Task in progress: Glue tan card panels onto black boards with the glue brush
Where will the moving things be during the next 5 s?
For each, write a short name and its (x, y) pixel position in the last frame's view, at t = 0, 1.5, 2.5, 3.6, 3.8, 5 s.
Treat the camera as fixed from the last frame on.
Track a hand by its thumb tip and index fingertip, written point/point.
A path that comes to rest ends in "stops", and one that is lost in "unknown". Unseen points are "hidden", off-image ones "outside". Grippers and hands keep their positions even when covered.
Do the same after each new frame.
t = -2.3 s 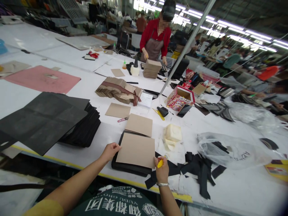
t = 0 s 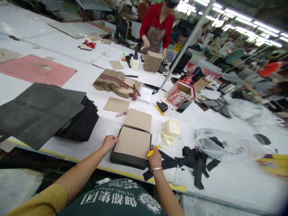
yellow-handled glue brush: (153, 151) (133, 128) (156, 150) (142, 132) (143, 132) (156, 138)
black fabric strip: (166, 157) (166, 157) (166, 157) (137, 153) (137, 151) (137, 133)
left hand: (120, 139)/(118, 141) (134, 149)/(136, 146) (135, 150)/(137, 147) (132, 152)/(134, 152) (132, 152)/(135, 152) (125, 130)/(123, 133)
right hand: (150, 150)/(152, 149) (132, 124)/(132, 126) (154, 154)/(154, 152) (142, 129)/(140, 131) (141, 130)/(141, 131) (152, 136)/(154, 135)

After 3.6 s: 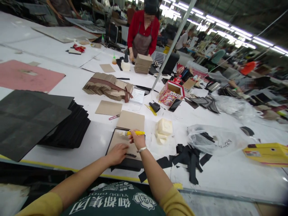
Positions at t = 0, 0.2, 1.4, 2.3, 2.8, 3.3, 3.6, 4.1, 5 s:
yellow-handled glue brush: (133, 133) (135, 133) (148, 137) (146, 137) (138, 136) (145, 148) (145, 149) (147, 154) (115, 136)
black board: (27, 120) (27, 120) (27, 120) (27, 120) (27, 120) (27, 120) (27, 120) (27, 120) (79, 138)
stack of black boards: (127, 163) (127, 163) (127, 163) (127, 163) (127, 163) (122, 161) (122, 164) (119, 173) (117, 178)
black fabric strip: (130, 155) (129, 153) (129, 134) (130, 133) (129, 132) (127, 137) stops
left hand: (125, 154)/(127, 154) (125, 154)/(128, 154) (117, 133)/(115, 135) (117, 132)/(116, 134) (125, 141)/(127, 133) (109, 136)/(112, 144) (109, 140)/(112, 148) (100, 144)/(100, 139) (79, 176)/(89, 168)
right hand: (133, 130)/(131, 132) (133, 131)/(132, 133) (144, 136)/(146, 135) (143, 136)/(144, 134) (137, 140)/(135, 137) (139, 148)/(144, 145) (138, 150)/(143, 147) (138, 153)/(144, 149) (106, 137)/(112, 134)

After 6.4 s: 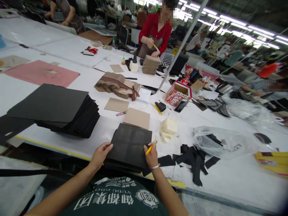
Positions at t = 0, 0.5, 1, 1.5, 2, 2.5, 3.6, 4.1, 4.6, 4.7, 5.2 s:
yellow-handled glue brush: (151, 148) (146, 149) (143, 115) (137, 108) (158, 113) (153, 131) (130, 132) (145, 154) (167, 155) (171, 148) (173, 150)
left hand: (114, 147)/(114, 146) (110, 148)/(107, 151) (143, 131)/(142, 125) (142, 128)/(142, 124) (142, 128)/(142, 125) (142, 128)/(142, 125) (128, 166)/(133, 159) (126, 164)/(133, 160) (139, 137)/(140, 135) (142, 127)/(143, 122) (140, 127)/(141, 122)
right hand: (145, 146)/(148, 146) (140, 149)/(143, 147) (143, 113)/(141, 115) (136, 107)/(136, 109) (155, 113)/(154, 114) (152, 130)/(152, 129) (131, 130)/(130, 132) (144, 156)/(142, 153) (164, 153)/(162, 152) (170, 147)/(168, 144) (171, 148)/(170, 145)

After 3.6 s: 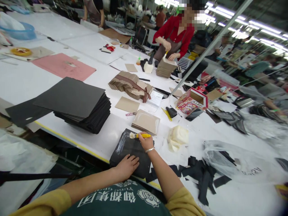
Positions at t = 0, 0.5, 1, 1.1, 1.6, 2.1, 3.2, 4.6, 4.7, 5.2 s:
yellow-handled glue brush: (140, 136) (153, 162) (178, 169) (184, 161) (185, 164) (180, 154) (157, 156) (156, 152) stops
tan card panel: (146, 122) (146, 122) (146, 122) (146, 122) (147, 122) (151, 111) (135, 149) stops
left hand: (134, 170)/(140, 164) (132, 168)/(140, 165) (149, 142)/(149, 140) (152, 132)/(153, 127) (149, 131)/(151, 126) (150, 119)/(151, 118) (121, 144)/(119, 147) (122, 143)/(120, 145) (122, 142)/(120, 145) (118, 138)/(117, 137)
right hand: (141, 134)/(139, 135) (153, 163)/(150, 160) (176, 166)/(173, 163) (183, 160)/(181, 157) (183, 161)/(182, 157) (175, 150)/(175, 148) (154, 154)/(154, 153) (153, 152)/(152, 151) stops

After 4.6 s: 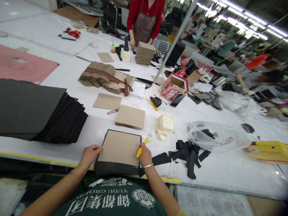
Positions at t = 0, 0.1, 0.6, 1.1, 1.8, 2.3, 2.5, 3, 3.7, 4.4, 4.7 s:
yellow-handled glue brush: (143, 147) (143, 146) (142, 146) (142, 146) (147, 140) (122, 136) (139, 142) (141, 142) (161, 160) (156, 166) (162, 165)
black fabric strip: hidden hidden hidden hidden hidden hidden hidden hidden (148, 174) (148, 168) (149, 170)
left hand: (103, 147)/(102, 150) (103, 147)/(102, 150) (98, 144)/(97, 141) (106, 149)/(112, 143) (120, 159)/(123, 148) (120, 160)/(123, 149) (120, 160)/(123, 150) (120, 161)/(123, 150) (120, 161)/(122, 151) (120, 161)/(123, 151) (135, 170)/(137, 150)
right hand: (139, 148)/(139, 147) (139, 148)/(139, 147) (138, 148)/(138, 147) (138, 148)/(138, 148) (146, 137)/(143, 137) (122, 133)/(122, 136) (138, 139)/(137, 141) (138, 142)/(136, 140) (156, 159)/(154, 154) (154, 167)/(154, 163) (155, 169)/(158, 163)

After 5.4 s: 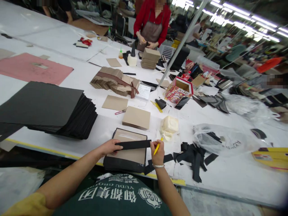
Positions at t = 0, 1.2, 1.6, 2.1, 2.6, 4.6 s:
yellow-handled glue brush: (158, 146) (151, 139) (150, 138) (149, 137) (153, 136) (178, 137)
black fabric strip: (133, 145) (132, 135) stops
left hand: (125, 147)/(123, 148) (119, 131)/(115, 136) (119, 131)/(116, 136) (118, 131)/(116, 134) (119, 130)/(114, 131) (105, 146)/(100, 143)
right hand: (152, 143)/(155, 141) (146, 138)/(148, 136) (146, 137)/(147, 135) (145, 137)/(147, 135) (146, 137)/(149, 134) (180, 133)/(185, 132)

